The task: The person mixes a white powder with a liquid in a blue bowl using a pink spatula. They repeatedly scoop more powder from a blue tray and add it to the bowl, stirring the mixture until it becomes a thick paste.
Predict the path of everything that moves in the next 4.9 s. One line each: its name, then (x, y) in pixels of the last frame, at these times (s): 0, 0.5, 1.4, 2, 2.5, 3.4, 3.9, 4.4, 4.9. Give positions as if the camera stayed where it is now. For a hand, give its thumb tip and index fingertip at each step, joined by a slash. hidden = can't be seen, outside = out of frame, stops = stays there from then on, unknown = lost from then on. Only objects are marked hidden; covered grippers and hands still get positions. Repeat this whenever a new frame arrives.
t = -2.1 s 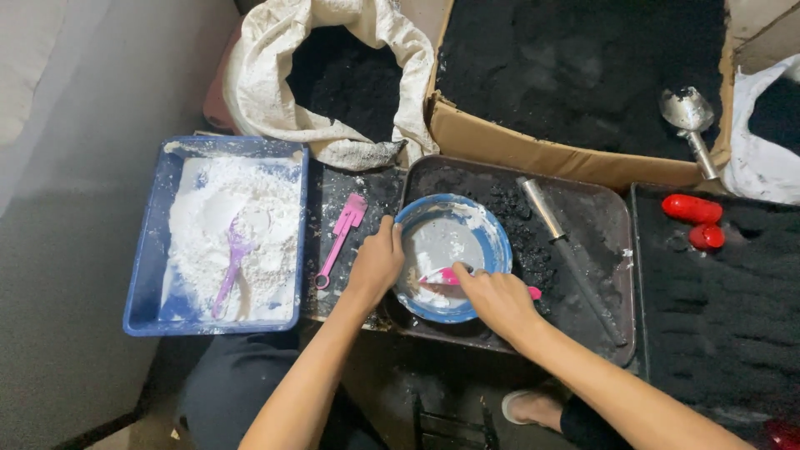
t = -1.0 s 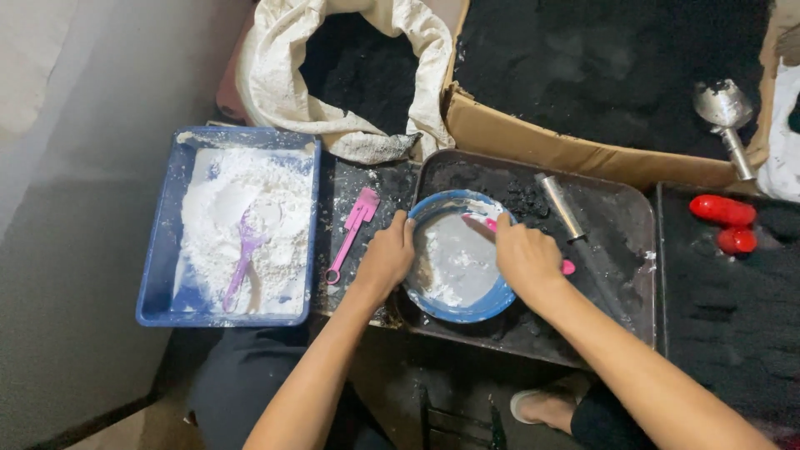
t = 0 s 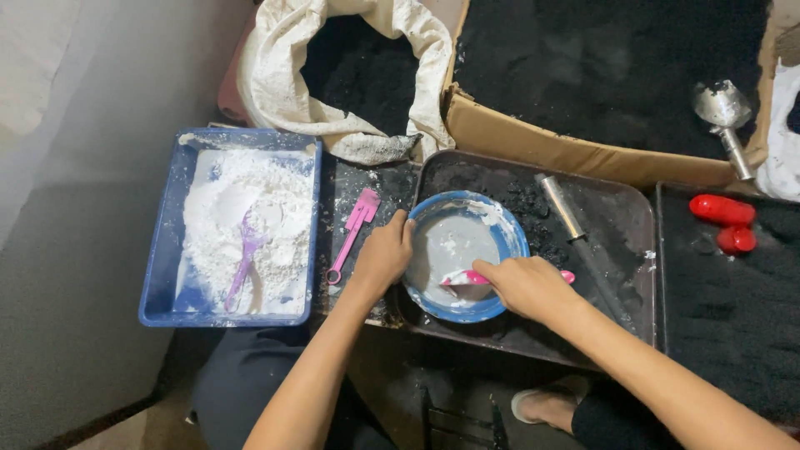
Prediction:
pink spatula: (498, 278) (510, 229) (498, 282) (501, 216) (522, 255) (480, 280) (467, 279) (494, 228) (523, 242)
right hand: (497, 280)/(477, 268) (497, 223)/(497, 224) (493, 286)/(476, 272) (493, 217)/(485, 212) (510, 259)/(513, 265) (469, 287)/(480, 292) (456, 285)/(461, 299) (486, 226)/(477, 222) (513, 247)/(516, 249)

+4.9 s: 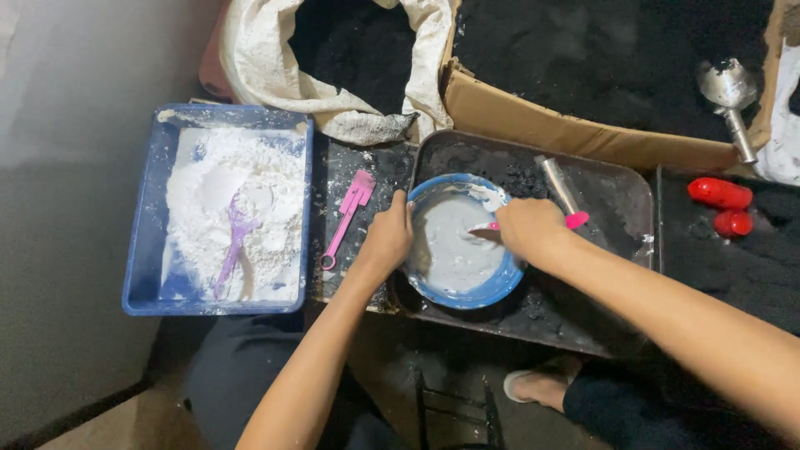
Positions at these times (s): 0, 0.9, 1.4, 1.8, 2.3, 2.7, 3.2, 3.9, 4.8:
pink spatula: (522, 225) (464, 256) (478, 233) (532, 227) (479, 222) (458, 245) (519, 261) (502, 239) (492, 226)
right hand: (513, 230)/(515, 232) (457, 264)/(458, 272) (463, 230)/(458, 232) (522, 218)/(523, 224) (476, 238)/(486, 236) (453, 253)/(454, 259) (511, 264)/(504, 236) (523, 243)/(506, 224) (497, 236)/(488, 235)

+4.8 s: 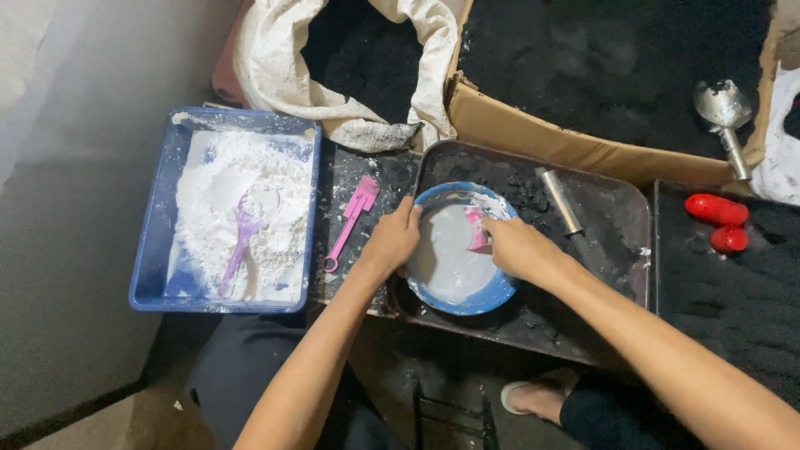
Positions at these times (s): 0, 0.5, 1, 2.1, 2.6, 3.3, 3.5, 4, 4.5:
pink spatula: (492, 234) (467, 250) (496, 231) (486, 252) (508, 225) (493, 287) (475, 279) (497, 216) (485, 286)
right hand: (497, 244)/(488, 243) (470, 261)/(453, 255) (517, 240)/(497, 229) (506, 267)/(480, 249) (519, 236)/(503, 222) (497, 301)/(489, 298) (474, 292)/(467, 287) (507, 232)/(495, 213) (499, 305)/(480, 283)

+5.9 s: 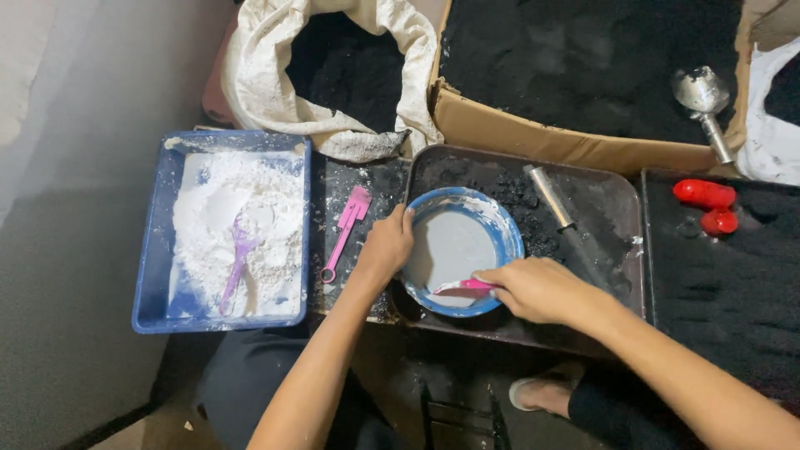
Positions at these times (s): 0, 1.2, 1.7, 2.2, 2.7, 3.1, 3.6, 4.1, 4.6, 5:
pink spatula: (491, 285) (507, 280) (490, 236) (507, 291) (509, 241) (454, 264) (492, 306) (480, 227) (519, 255) (504, 240)
right hand: (495, 290)/(487, 289) (510, 284)/(496, 279) (499, 245)/(482, 232) (502, 303)/(501, 299) (512, 253)/(496, 240) (459, 277)/(441, 258) (499, 312)/(482, 307) (481, 234)/(457, 226) (527, 261)/(511, 254) (519, 251)/(497, 243)

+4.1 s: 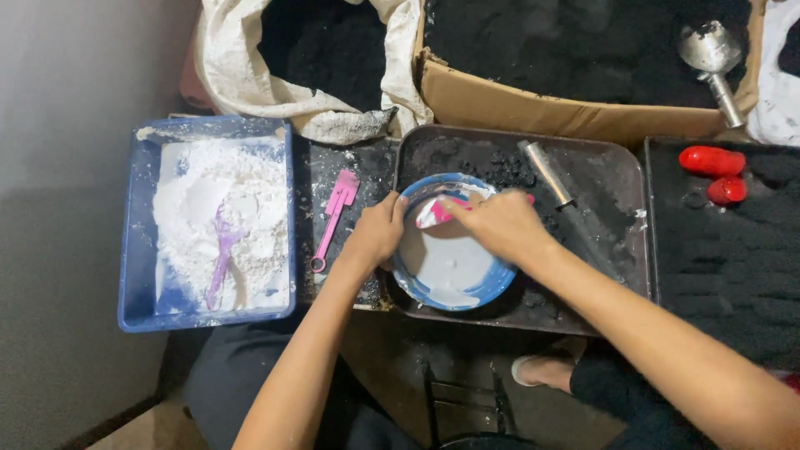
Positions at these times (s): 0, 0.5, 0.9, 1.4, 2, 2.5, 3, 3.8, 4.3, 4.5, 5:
pink spatula: (472, 207) (514, 235) (497, 221) (507, 182) (493, 238) (500, 225) (493, 286) (472, 279) (496, 272) (511, 262) (511, 218)
right hand: (473, 215)/(449, 208) (523, 241)/(506, 235) (513, 232)/(490, 224) (517, 189)/(494, 184) (505, 251)/(481, 236) (511, 237)/(494, 220) (488, 297)/(478, 281) (493, 300)/(461, 264) (504, 291)/(493, 256) (518, 269)/(512, 256) (507, 223)/(492, 212)

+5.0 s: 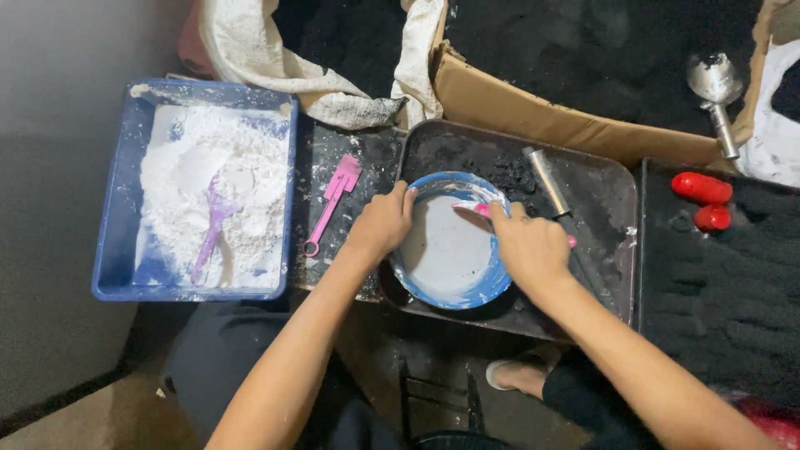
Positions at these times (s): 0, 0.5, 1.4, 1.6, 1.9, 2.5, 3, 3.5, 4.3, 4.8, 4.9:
pink spatula: (512, 221) (458, 258) (492, 225) (501, 254) (497, 291) (498, 216) (505, 266) (471, 255) (462, 273) (505, 241) (497, 213)
right hand: (509, 225)/(494, 213) (458, 266)/(448, 263) (496, 232)/(475, 215) (513, 268)/(491, 252) (505, 308)/(491, 296) (497, 226)/(477, 208) (503, 283)/(510, 280) (465, 264)/(457, 259) (464, 280)/(452, 278) (504, 248)/(490, 242) (495, 217)/(482, 209)

